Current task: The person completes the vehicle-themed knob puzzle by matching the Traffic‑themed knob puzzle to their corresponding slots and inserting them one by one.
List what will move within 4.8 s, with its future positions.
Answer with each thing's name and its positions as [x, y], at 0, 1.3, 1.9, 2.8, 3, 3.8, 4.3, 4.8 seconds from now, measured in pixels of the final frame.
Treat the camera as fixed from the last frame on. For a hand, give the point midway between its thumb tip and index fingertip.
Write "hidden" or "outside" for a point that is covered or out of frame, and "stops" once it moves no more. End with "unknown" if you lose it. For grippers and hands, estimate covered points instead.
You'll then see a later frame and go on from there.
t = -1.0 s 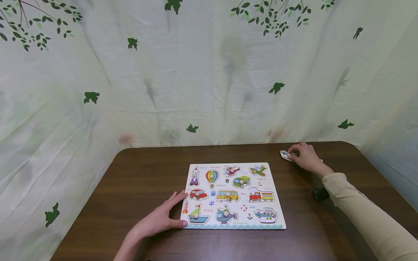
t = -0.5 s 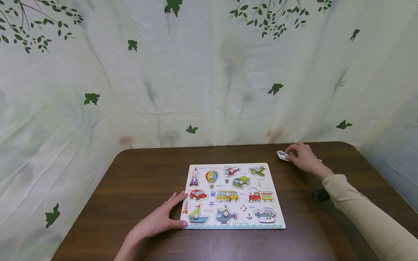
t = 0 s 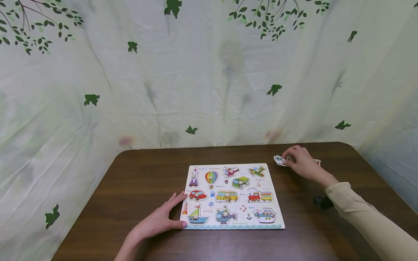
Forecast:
blue and white ship puzzle piece: [282, 161] [274, 189] [267, 207] [264, 216] stops
right hand: [278, 160] [269, 190] [264, 205] [258, 218] [258, 218] [266, 209] [279, 198] [288, 186]

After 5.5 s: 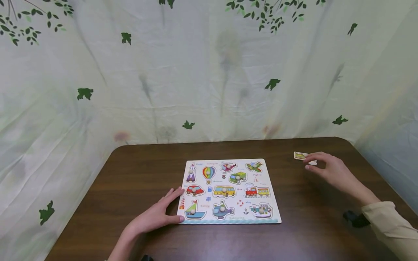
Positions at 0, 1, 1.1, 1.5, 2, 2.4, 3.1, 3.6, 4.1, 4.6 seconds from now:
red and yellow train puzzle piece: [305, 157] [306, 157] [306, 157] [305, 157] [304, 157] [304, 157] [302, 156] [295, 162] [286, 171] [277, 178]
right hand: [299, 165] [302, 153] [301, 154] [298, 157] [298, 157] [297, 155] [296, 156] [291, 163] [282, 172] [272, 179]

